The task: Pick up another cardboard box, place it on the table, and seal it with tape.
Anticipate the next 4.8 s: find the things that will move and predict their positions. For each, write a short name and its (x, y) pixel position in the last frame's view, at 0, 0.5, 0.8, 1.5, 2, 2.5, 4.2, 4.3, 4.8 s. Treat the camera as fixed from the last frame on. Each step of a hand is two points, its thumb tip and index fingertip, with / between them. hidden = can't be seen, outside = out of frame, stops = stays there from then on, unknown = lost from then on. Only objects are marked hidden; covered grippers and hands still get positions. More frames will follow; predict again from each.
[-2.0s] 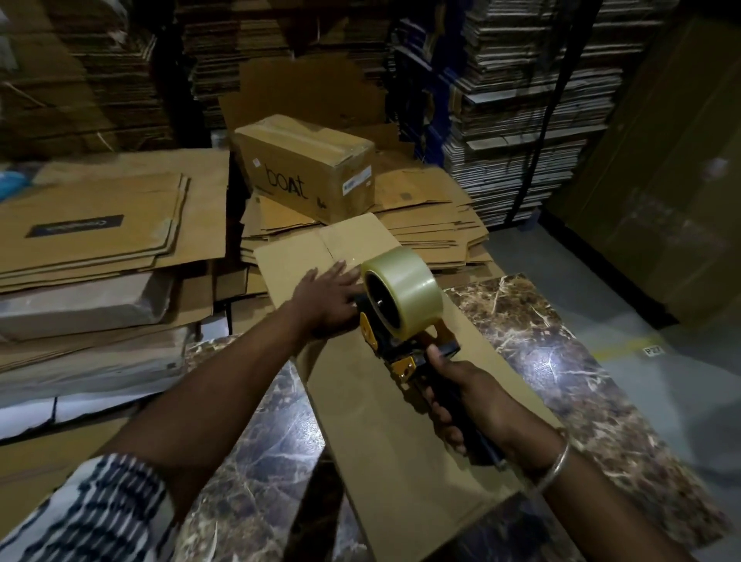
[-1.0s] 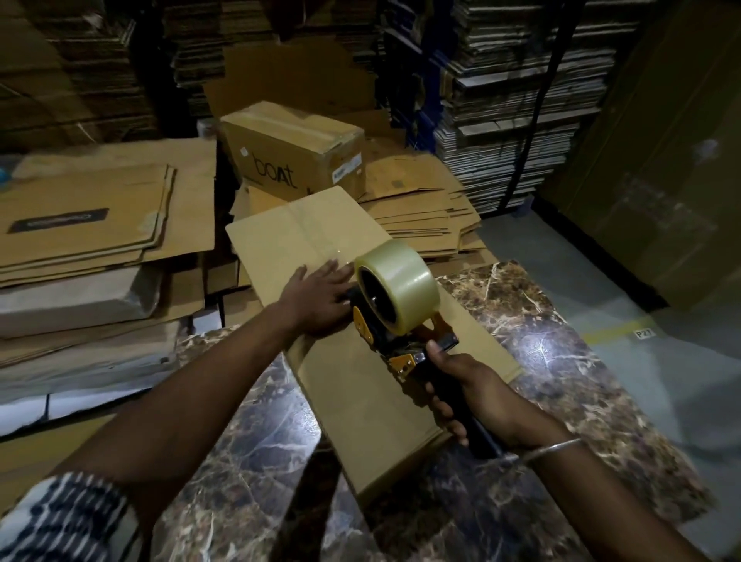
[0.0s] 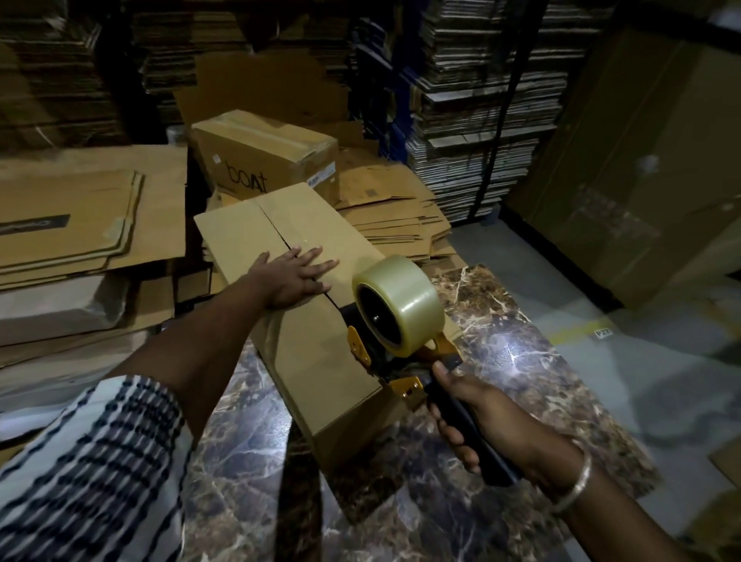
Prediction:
yellow and black tape dispenser with clear tape roll: (408, 359) (405, 369) (405, 360) (429, 380) (435, 414) (440, 431) (444, 436) (445, 438) (432, 425)
left hand: (325, 286)/(335, 258) (356, 324)/(371, 297) (360, 316)/(367, 288) (379, 319)/(380, 287) (377, 321)/(385, 288) (377, 324)/(385, 291) (413, 371)/(423, 363) (413, 373)/(423, 362) (406, 368)/(426, 351)
right hand: (429, 361)/(431, 415) (430, 375)/(436, 430) (429, 367)/(437, 421) (454, 401)/(446, 436) (460, 441)/(454, 477) (469, 458)/(456, 485) (465, 455)/(446, 458) (456, 449)/(450, 472) (460, 449)/(448, 448)

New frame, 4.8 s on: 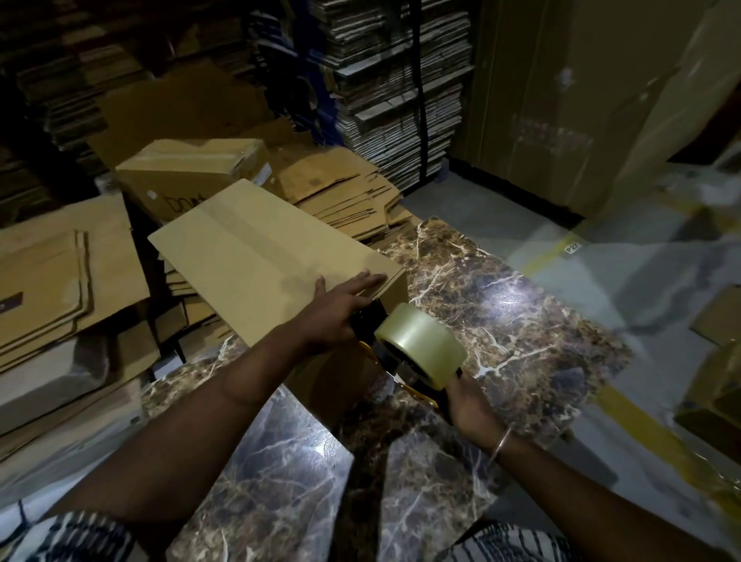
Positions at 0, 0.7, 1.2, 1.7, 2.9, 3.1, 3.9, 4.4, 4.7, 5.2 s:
plain brown cardboard box: (280, 283) (281, 283) (284, 292) (285, 288) (309, 301) (301, 305) (298, 311) (306, 308) (310, 300) (349, 280)
yellow and black tape dispenser with clear tape roll: (415, 369) (454, 353) (485, 340) (485, 333) (408, 286) (366, 292) (296, 300) (294, 305) (287, 308) (258, 315)
left hand: (372, 325)/(387, 306) (372, 317)/(382, 313) (374, 314)/(407, 289) (382, 305)/(396, 262) (336, 387)/(343, 332) (320, 402)/(320, 353) (320, 423)/(267, 408) (296, 408)/(288, 411) (324, 374)/(308, 391) (316, 377)/(293, 376)
right hand: (442, 381)/(434, 384) (471, 352)/(459, 377) (493, 350)/(479, 390) (488, 344)/(473, 385) (419, 292)/(416, 350) (378, 297)/(380, 354) (310, 299)/(323, 356) (309, 304)/(329, 359) (298, 310)/(328, 361) (270, 312)/(306, 360)

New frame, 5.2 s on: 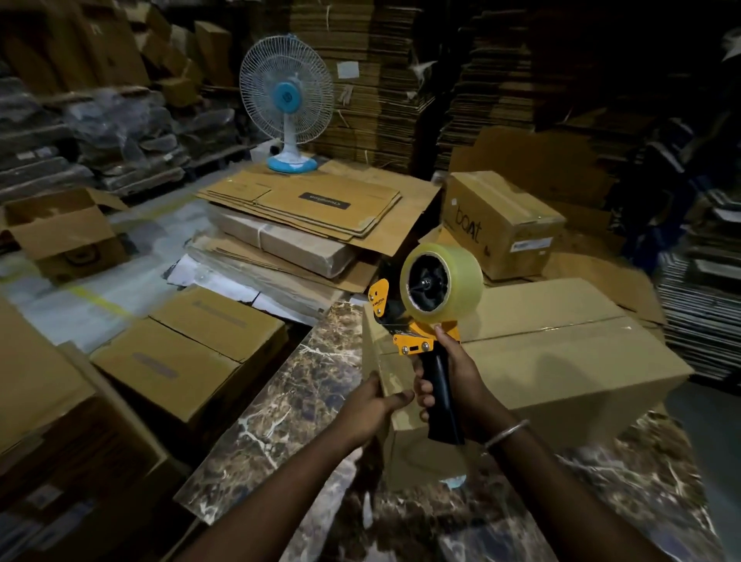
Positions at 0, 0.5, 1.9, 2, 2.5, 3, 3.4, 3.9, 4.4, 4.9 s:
plain brown cardboard box: (515, 373) (506, 368) (506, 368) (506, 368) (506, 368) (506, 368) (503, 366) (507, 370) (507, 374) (516, 350)
yellow and black tape dispenser with clear tape roll: (425, 321) (422, 304) (393, 339) (391, 339) (384, 337) (389, 337) (388, 335) (400, 371) (409, 382) (414, 334)
left hand: (415, 396)/(405, 380) (370, 296)/(380, 322) (363, 297)/(362, 305) (361, 293)/(361, 304) (364, 295)/(362, 306) (366, 302)/(364, 311) (366, 309)/(367, 316) (381, 294)/(374, 317) (380, 337)/(397, 319) (396, 307)/(409, 277)
right hand: (432, 326)/(420, 376) (432, 311)/(421, 357) (403, 345)/(387, 365) (399, 342)/(388, 368) (393, 340)/(381, 375) (396, 337)/(383, 369) (397, 336)/(378, 368) (414, 375)/(400, 402) (414, 378)/(419, 388) (425, 335)/(412, 342)

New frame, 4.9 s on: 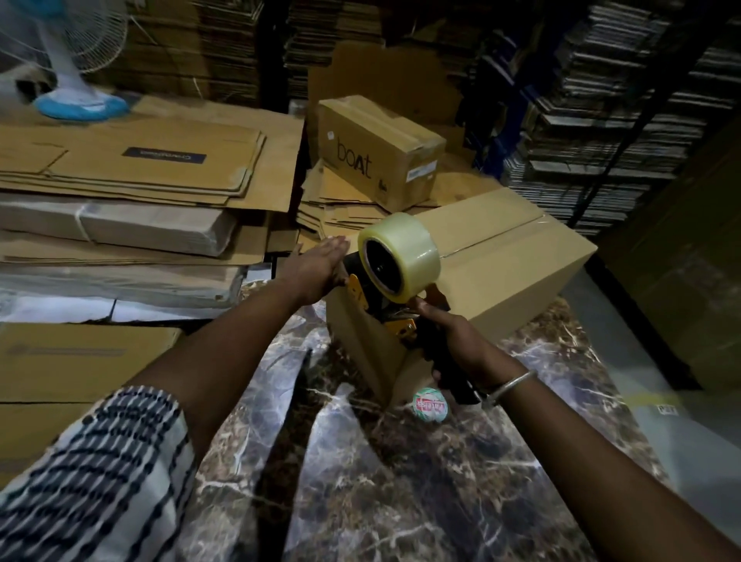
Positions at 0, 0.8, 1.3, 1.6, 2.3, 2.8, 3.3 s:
plain brown cardboard box: (454, 278) (463, 293) (461, 288) (453, 276) stops
yellow and black tape dispenser with clear tape roll: (401, 302) (426, 347) (418, 330) (402, 301) (406, 314) (431, 342) (430, 330)
left hand: (344, 274)/(347, 236) (334, 281)/(334, 270) (354, 287)/(360, 274) (349, 291)/(356, 282) (358, 280)/(369, 267) (369, 294)/(381, 259) (371, 302)/(379, 301)
right hand: (418, 301)/(398, 311) (440, 342)/(421, 357) (438, 328)/(421, 324) (409, 297)/(400, 309) (428, 308)/(414, 338) (453, 343)/(437, 367) (449, 330)/(437, 369)

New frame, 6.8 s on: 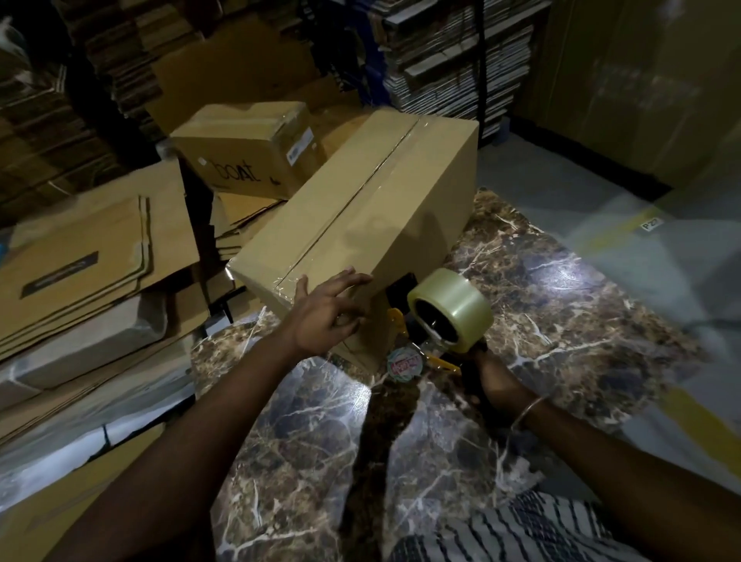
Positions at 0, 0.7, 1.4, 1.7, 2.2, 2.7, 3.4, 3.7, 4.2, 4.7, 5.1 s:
plain brown cardboard box: (365, 232) (364, 228) (364, 229) (359, 241) (366, 313) (333, 339) (312, 334) stops
yellow and black tape dispenser with clear tape roll: (441, 336) (499, 298) (493, 279) (484, 267) (378, 268) (265, 309) (304, 286) (355, 252) (424, 216) (455, 205) (471, 206)
left hand: (361, 321)/(363, 322) (360, 324)/(362, 311) (368, 321)/(378, 237) (357, 328)/(368, 248) (281, 447)/(319, 356) (244, 473)/(250, 414) (221, 310)/(275, 322) (292, 261)/(317, 269) (372, 231)/(373, 228) (385, 194)/(388, 193) (383, 187)/(383, 192)
right hand: (456, 343)/(442, 353) (503, 311)/(494, 350) (499, 297)/(484, 337) (493, 283)/(477, 327) (393, 272)/(391, 329) (284, 307)/(292, 371) (323, 280)/(337, 347) (375, 246)/(385, 306) (445, 209)/(453, 272) (476, 210)/(471, 260) (492, 210)/(487, 260)

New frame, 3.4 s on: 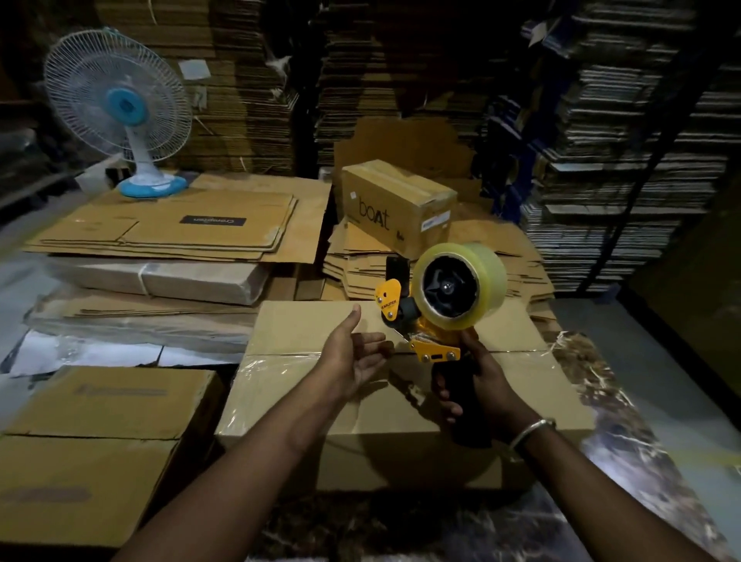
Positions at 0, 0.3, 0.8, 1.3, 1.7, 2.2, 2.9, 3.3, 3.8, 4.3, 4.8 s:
yellow and black tape dispenser with clear tape roll: (442, 328) (491, 324) (559, 327) (586, 333) (599, 341) (599, 342) (593, 340) (591, 340) (566, 317) (595, 357) (590, 350)
left hand: (361, 310)/(389, 342) (427, 304)/(444, 321) (496, 316)/(501, 314) (516, 293)/(521, 294) (512, 287)/(514, 291) (519, 294)/(511, 297) (518, 286)/(506, 291) (507, 290)/(492, 304) (494, 278)/(473, 293) (495, 281)/(489, 271) (520, 306)/(503, 308)
right hand: (461, 331)/(441, 389) (512, 328)/(493, 380) (581, 331)/(563, 385) (603, 347)/(582, 385) (618, 355)/(597, 393) (616, 353)/(595, 391) (610, 349)/(590, 387) (608, 348)/(588, 386) (580, 320)/(565, 359) (620, 364)/(604, 413) (616, 355)/(603, 405)

